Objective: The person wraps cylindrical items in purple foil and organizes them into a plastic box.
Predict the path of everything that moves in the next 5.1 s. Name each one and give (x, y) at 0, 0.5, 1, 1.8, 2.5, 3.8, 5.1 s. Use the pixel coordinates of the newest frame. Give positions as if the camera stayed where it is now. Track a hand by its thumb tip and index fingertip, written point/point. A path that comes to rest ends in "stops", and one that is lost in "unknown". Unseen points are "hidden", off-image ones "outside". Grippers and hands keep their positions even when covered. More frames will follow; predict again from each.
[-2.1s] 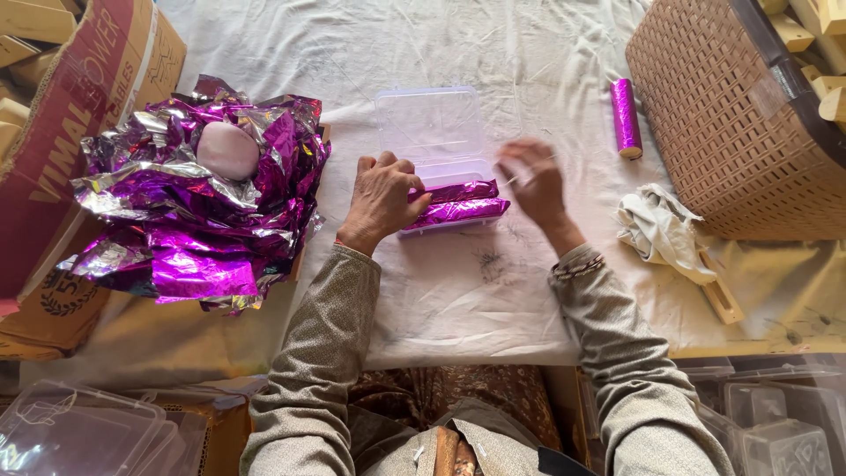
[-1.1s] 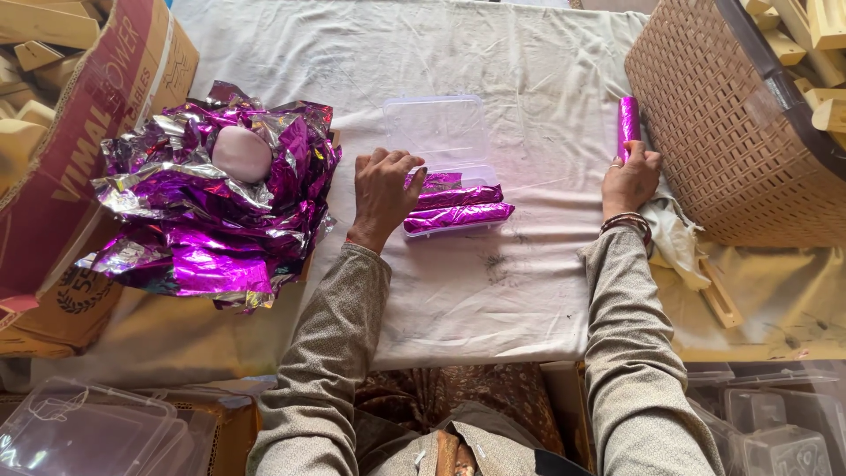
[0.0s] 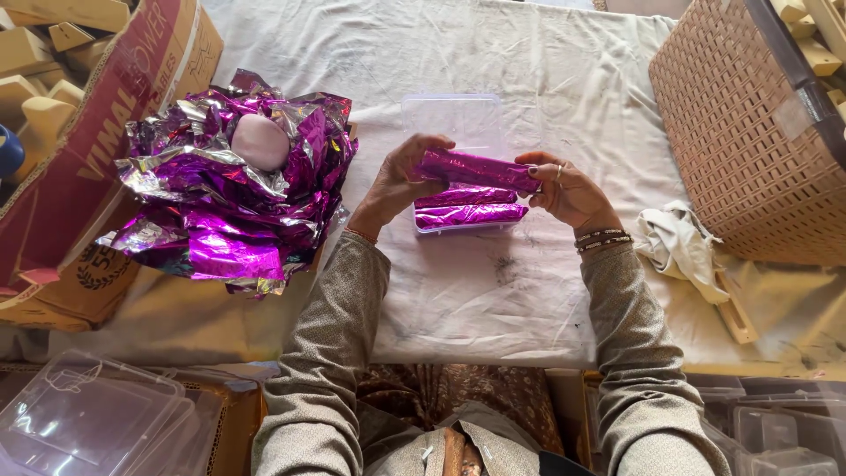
purple foil-wrapped roll: (478, 171) (469, 159) (475, 163) (470, 172) (464, 178) stops
left hand: (448, 190)/(449, 147) (435, 158)/(430, 140) (447, 172)/(448, 153) (445, 183)/(438, 162) (440, 187)/(431, 174) (437, 176)/(439, 161) (417, 171)/(426, 159)
right hand: (536, 167)/(521, 158) (509, 192)/(504, 155) (516, 168)/(511, 155) (506, 169)/(503, 159) (498, 173)/(502, 167) (555, 145)/(511, 148) (528, 191)/(516, 154)

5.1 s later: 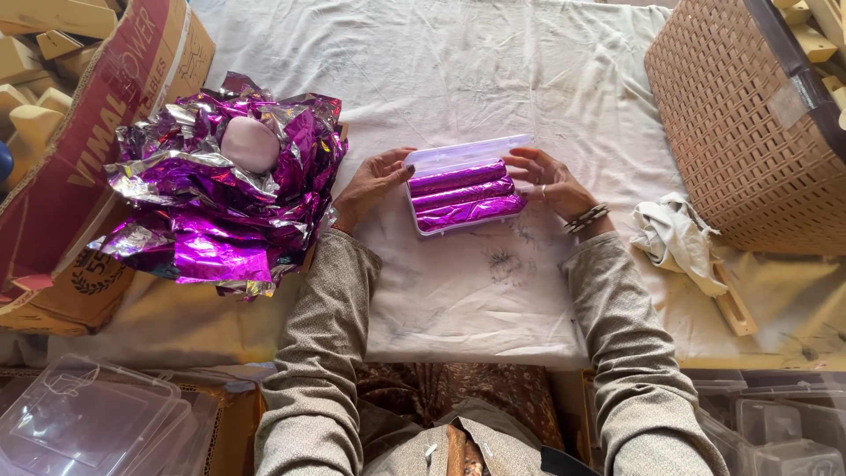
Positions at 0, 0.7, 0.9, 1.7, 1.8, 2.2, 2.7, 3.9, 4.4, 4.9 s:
clear plastic box with hinged lid: (464, 189) (463, 194) (462, 193) (458, 190) (456, 177) (460, 167) (457, 164) (460, 176) stops
purple foil-wrapped roll: (457, 176) (459, 181) (458, 180) (455, 172) (454, 160) (459, 152) (457, 150) (455, 161) stops
white cloth rag: (677, 239) (677, 239) (677, 239) (677, 239) (677, 239) (677, 239) (677, 239) (498, 152) (504, 138) (493, 139)
left hand: (411, 169)/(421, 156) (413, 193)/(431, 168) (409, 196)/(431, 170) (438, 201)/(437, 150) (436, 180)/(430, 140) (447, 207)/(443, 156) (451, 207)/(430, 134) (438, 183)/(411, 141) (433, 174)/(413, 143) (444, 173)/(424, 146)
right hand: (524, 186)/(511, 149) (510, 200)/(503, 155) (504, 199)/(502, 153) (481, 237)/(463, 181) (480, 220)/(467, 169) (482, 204)/(478, 157) (502, 198)/(483, 155) (496, 158)/(489, 147) (494, 152)/(490, 129) (483, 152)/(480, 130)

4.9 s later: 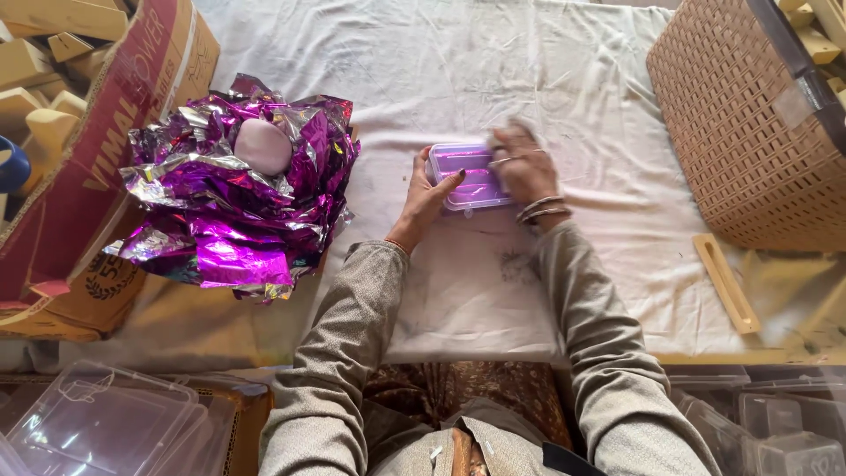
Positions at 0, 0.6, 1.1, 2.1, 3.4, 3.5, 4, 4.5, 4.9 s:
clear plastic box with hinged lid: (476, 176) (477, 178) (469, 165) (481, 153) (478, 182) (485, 178) (481, 177) (439, 140) (483, 171)
white cloth rag: (514, 139) (500, 146) (531, 148) (529, 164) (525, 147) (470, 173) (533, 151) (503, 175) (539, 139)
left hand: (462, 172)/(440, 146) (466, 176)/(440, 143) (429, 152)/(426, 130) (445, 165)/(428, 154) (456, 173)/(441, 148) (455, 173)/(439, 144) (445, 164)/(437, 141) (385, 144)/(384, 132) (434, 156)/(439, 147)
right hand: (499, 151)/(495, 129) (480, 162)/(479, 127) (543, 144)/(522, 126) (550, 137)/(528, 133) (493, 154)/(507, 137) (458, 177)/(455, 163) (534, 137)/(521, 129) (519, 140)/(497, 121) (551, 133)/(526, 120)

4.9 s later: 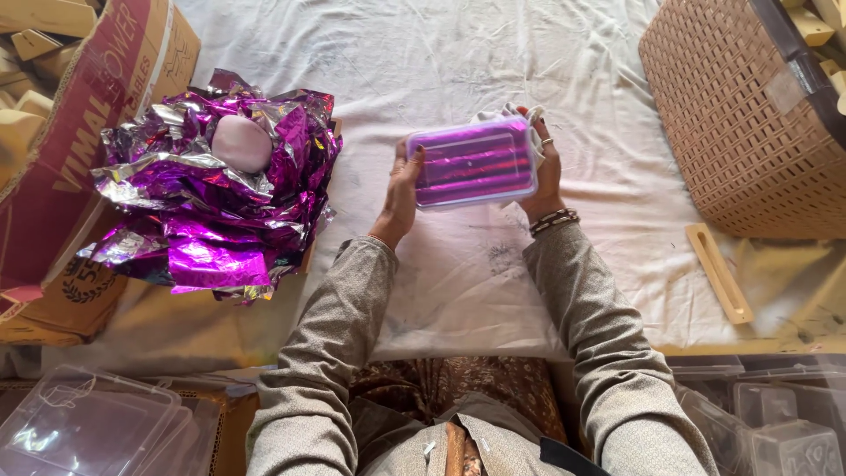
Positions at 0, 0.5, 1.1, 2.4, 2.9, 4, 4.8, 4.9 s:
clear plastic box with hinged lid: (471, 164) (473, 156) (431, 147) (467, 168) (473, 164) (473, 162) (479, 175) (476, 177)
white cloth rag: (524, 130) (525, 146) (502, 154) (500, 131) (460, 151) (521, 135) (518, 127) (516, 127)
left hand: (421, 150)/(426, 141) (439, 165)/(422, 149) (410, 150)/(411, 139) (438, 170)/(426, 150) (436, 165)/(424, 150) (440, 172)/(423, 142) (435, 165)/(423, 127) (439, 165)/(428, 128)
right hand: (537, 124)/(512, 111) (540, 124)/(507, 115) (523, 128)/(507, 121) (473, 136)/(474, 123) (433, 174)/(426, 148) (522, 124)/(514, 110) (537, 124)/(510, 112) (534, 128)/(509, 118)

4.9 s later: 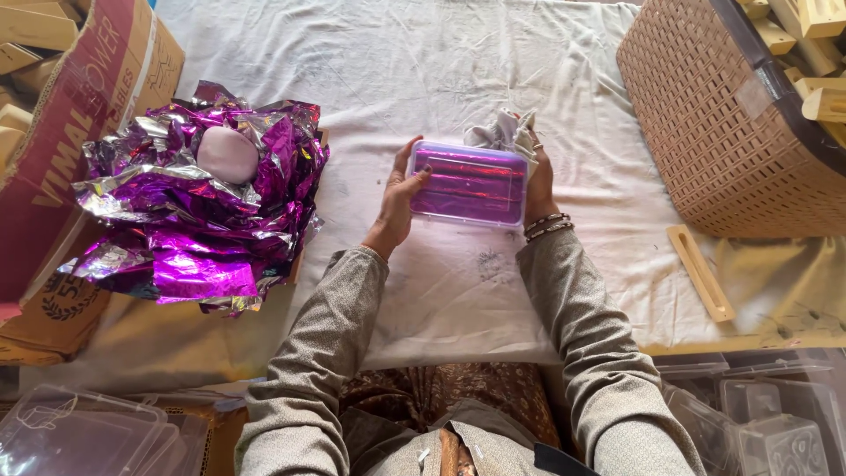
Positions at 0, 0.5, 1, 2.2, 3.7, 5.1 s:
clear plastic box with hinged lid: (468, 184) (449, 153) (408, 143) (467, 181) (509, 138) (569, 31)
white cloth rag: (506, 135) (507, 157) (469, 184) (500, 141) (628, 165) (628, 165)
left hand: (431, 173)/(420, 136) (412, 166)/(401, 153) (396, 153)/(407, 146) (446, 186)/(431, 166) (450, 189)/(445, 167) (467, 190)/(468, 181)
right hand: (524, 135)/(499, 126) (525, 127)/(502, 116) (468, 158)/(456, 139) (474, 144)/(486, 122) (529, 144)/(524, 155) (547, 61)/(566, 25)

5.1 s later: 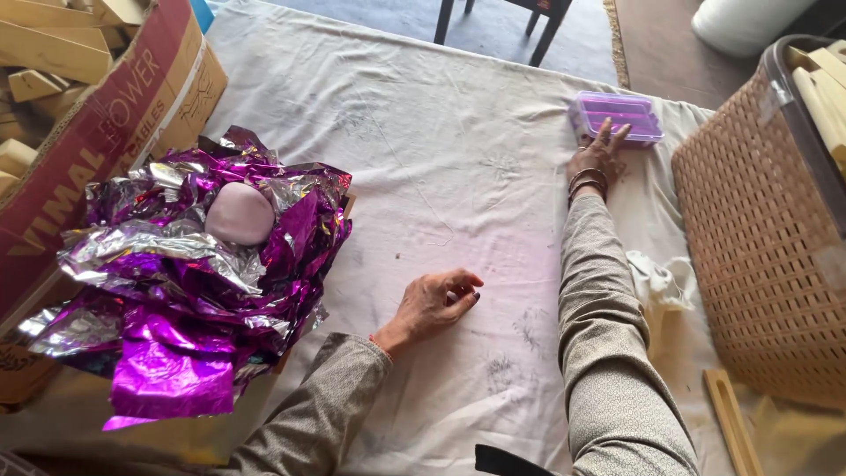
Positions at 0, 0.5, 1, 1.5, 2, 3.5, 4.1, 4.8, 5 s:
clear plastic box with hinged lid: (616, 119) (619, 109) (620, 101) (620, 100) (608, 102) (634, 110) (644, 109) (643, 90) (643, 90)
left hand: (474, 295)/(478, 283) (473, 297)/(474, 286) (472, 295)/(475, 286) (471, 295)/(473, 285) (473, 295)/(475, 286) (470, 299)/(473, 290) (472, 297)/(475, 289) (479, 281)/(481, 271) (485, 267)/(486, 258)
right hand: (587, 144)/(613, 112) (586, 133)/(600, 127) (582, 134)/(595, 120) (556, 127)/(572, 109) (565, 111)/(571, 90) (583, 125)/(594, 108) (609, 117)/(625, 109) (566, 144)/(592, 133) (563, 144)/(584, 132)

